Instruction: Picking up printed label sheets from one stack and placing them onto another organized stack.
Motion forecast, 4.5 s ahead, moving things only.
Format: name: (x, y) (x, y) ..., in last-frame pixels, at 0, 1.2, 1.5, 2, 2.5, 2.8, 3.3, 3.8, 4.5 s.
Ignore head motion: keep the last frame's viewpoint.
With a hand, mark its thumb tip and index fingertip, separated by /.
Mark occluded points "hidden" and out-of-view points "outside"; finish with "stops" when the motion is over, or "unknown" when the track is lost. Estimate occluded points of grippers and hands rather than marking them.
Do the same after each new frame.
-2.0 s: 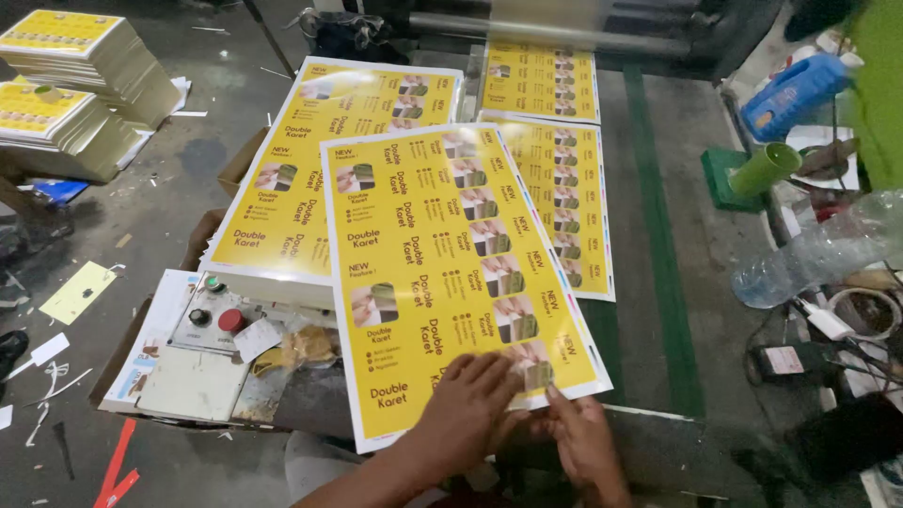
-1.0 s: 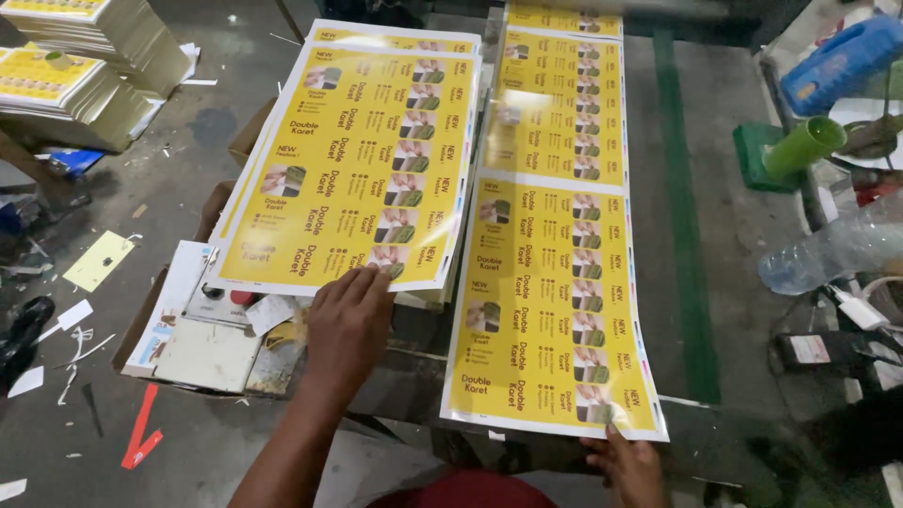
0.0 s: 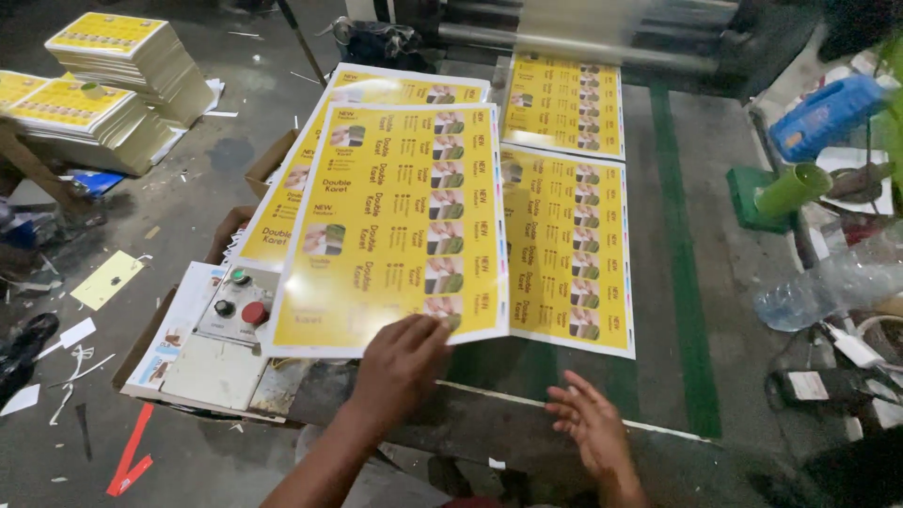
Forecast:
yellow printed label sheet: (395, 226) (564, 346) (552, 316) (565, 234) stops
yellow printed label sheet: (303, 169) (385, 187) (389, 190) (387, 207) (448, 283) (498, 306) (568, 350) (540, 327) (577, 102)
yellow printed label sheet: hidden (419, 85) (419, 85) (419, 85) (419, 85) (419, 85) (379, 186) (381, 199) (412, 247)
left hand: (447, 348)/(446, 321) (397, 321)/(398, 293) (406, 314)/(406, 289) (415, 333)/(416, 307) (532, 434)/(531, 397) (442, 343)/(432, 312) (387, 322)/(383, 290) (401, 317)/(399, 294) (476, 380)/(476, 351)
right hand: (575, 392)/(567, 374) (639, 496)/(634, 486) (613, 467)/(610, 461) (606, 420)/(608, 407) (551, 410)/(547, 388) (613, 440)/(608, 429) (658, 504)/(660, 489) (617, 476)/(612, 469) (587, 436)/(582, 416)

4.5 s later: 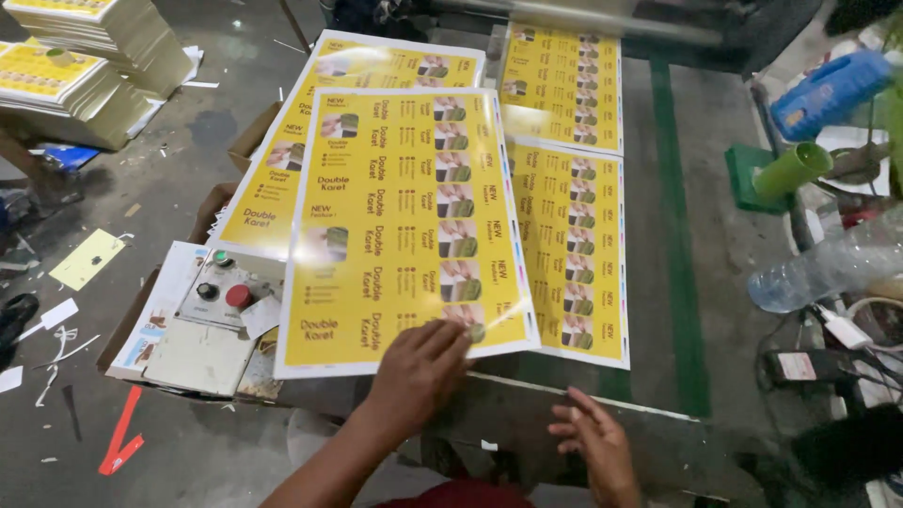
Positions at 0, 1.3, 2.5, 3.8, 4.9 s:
yellow printed label sheet: (402, 226) (562, 338) (574, 245) stops
yellow printed label sheet: (296, 148) (369, 170) (432, 240) (565, 329) (543, 239)
yellow printed label sheet: hidden (411, 50) (411, 50) (370, 171) (357, 171)
left hand: (468, 361)/(468, 332) (385, 310)/(380, 277) (484, 378)/(488, 343) (373, 300)/(372, 275) (377, 301)/(374, 282)
right hand: (577, 413)/(572, 393) (631, 481)/(632, 468) (559, 408)/(555, 383) (626, 488)/(623, 475) (583, 344)/(580, 343)

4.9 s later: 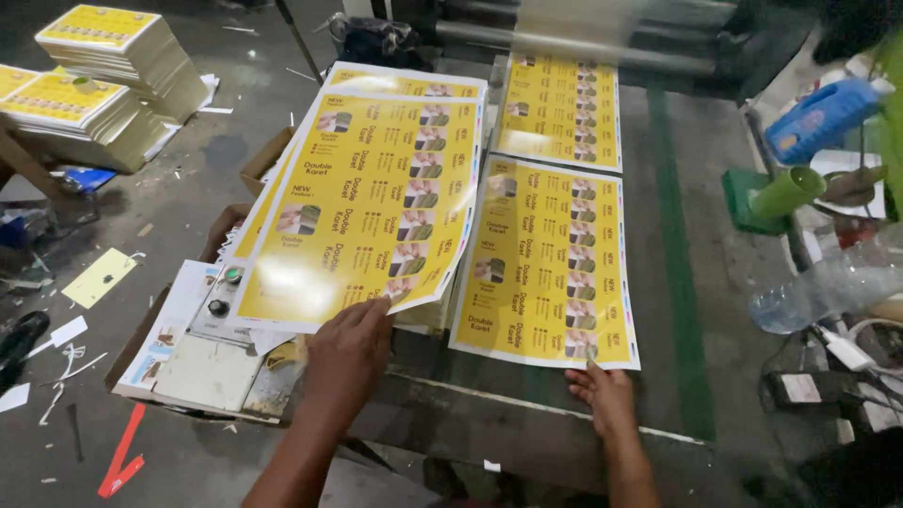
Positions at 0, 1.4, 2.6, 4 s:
yellow printed label sheet: (547, 261) (490, 171) stops
yellow printed label sheet: (370, 198) (572, 351) (568, 138) (568, 138)
yellow printed label sheet: (409, 82) (409, 82) (438, 297) (557, 339)
left hand: (387, 322)/(384, 303) (394, 306)/(383, 271) (514, 432)/(511, 404) (389, 311)/(379, 271)
right hand: (592, 364)/(589, 363) (653, 485)/(663, 463) (558, 449)/(555, 420) (605, 491)/(610, 468)

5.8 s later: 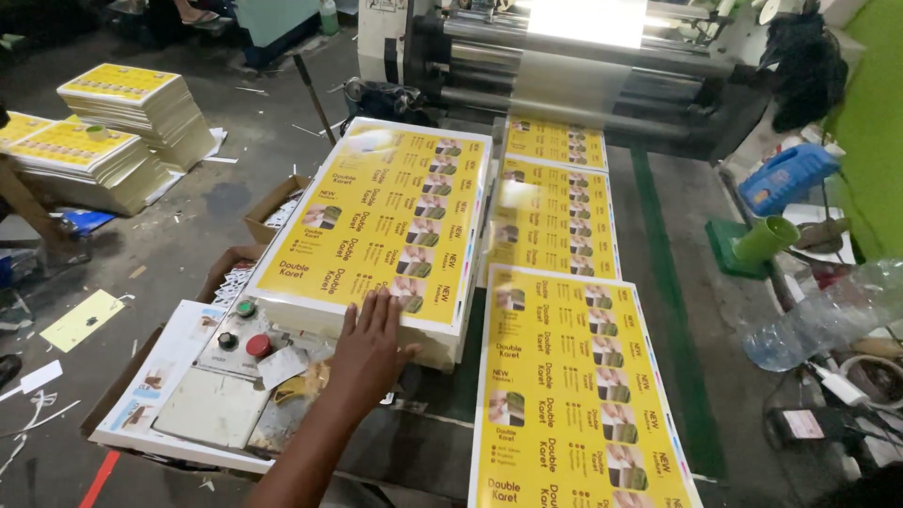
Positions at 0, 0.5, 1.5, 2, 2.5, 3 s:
yellow printed label sheet: (538, 365) (561, 395) (558, 238) stops
yellow printed label sheet: (384, 214) (399, 224) (445, 317) (543, 394) (578, 421) (561, 359)
yellow printed label sheet: hidden hidden (341, 227) (341, 227) (408, 221) (398, 220)
left hand: (418, 349)/(394, 300) (400, 341)/(400, 319) (495, 436)/(500, 404) (409, 361)/(399, 303) (396, 322)/(393, 314) (398, 330)/(400, 305)

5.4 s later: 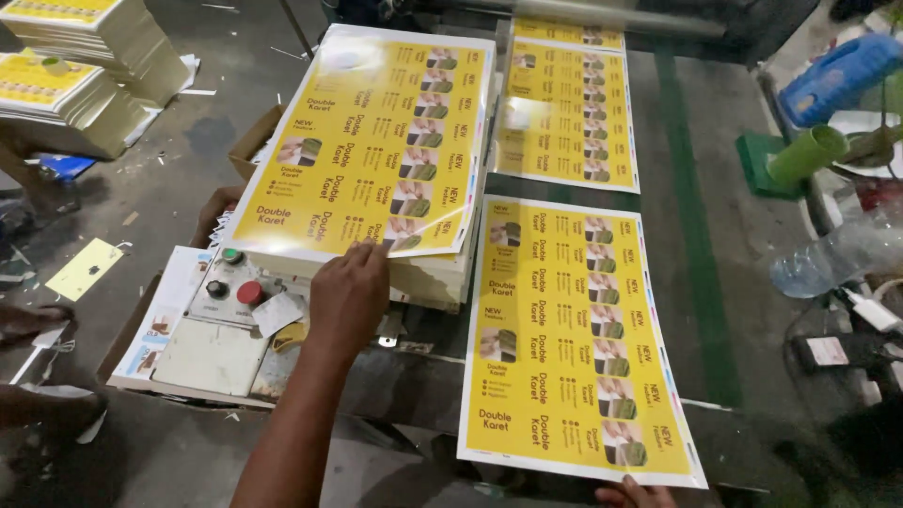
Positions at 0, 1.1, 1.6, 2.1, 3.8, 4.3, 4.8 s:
yellow printed label sheet: (567, 332) (561, 27) stops
yellow printed label sheet: (374, 144) (417, 206) (539, 273) (575, 330) (562, 114) stops
yellow printed label sheet: hidden (268, 123) (268, 123) (371, 142) hidden hidden (557, 304)
left hand: (381, 264)/(376, 246) (488, 345)/(495, 318) (427, 280)/(422, 242) (389, 281)/(385, 258) (408, 289)/(394, 250) (386, 266)/(379, 262) (386, 272)/(382, 261)
right hand: (630, 481)/(631, 463) (541, 377)/(536, 349) (620, 411)/(621, 390) (638, 474)/(646, 449) unknown

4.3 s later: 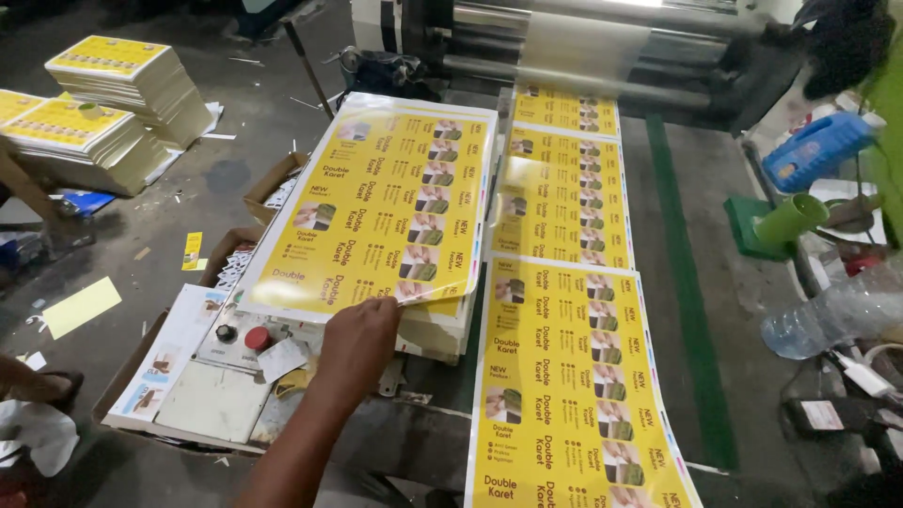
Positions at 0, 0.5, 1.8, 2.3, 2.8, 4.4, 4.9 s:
yellow printed label sheet: hidden (562, 363) (567, 205) stops
yellow printed label sheet: (378, 205) (389, 204) (549, 338) (555, 354) (560, 371) (566, 198) (566, 198)
yellow printed label sheet: hidden hidden (381, 206) (390, 204) (389, 206) (551, 339) (555, 350)
left hand: (395, 316)/(388, 312) (395, 322)/(392, 311) (436, 346)/(424, 313) (401, 324)/(402, 302) (399, 329)/(396, 307) (432, 349)/(423, 317) (392, 314)/(389, 290)

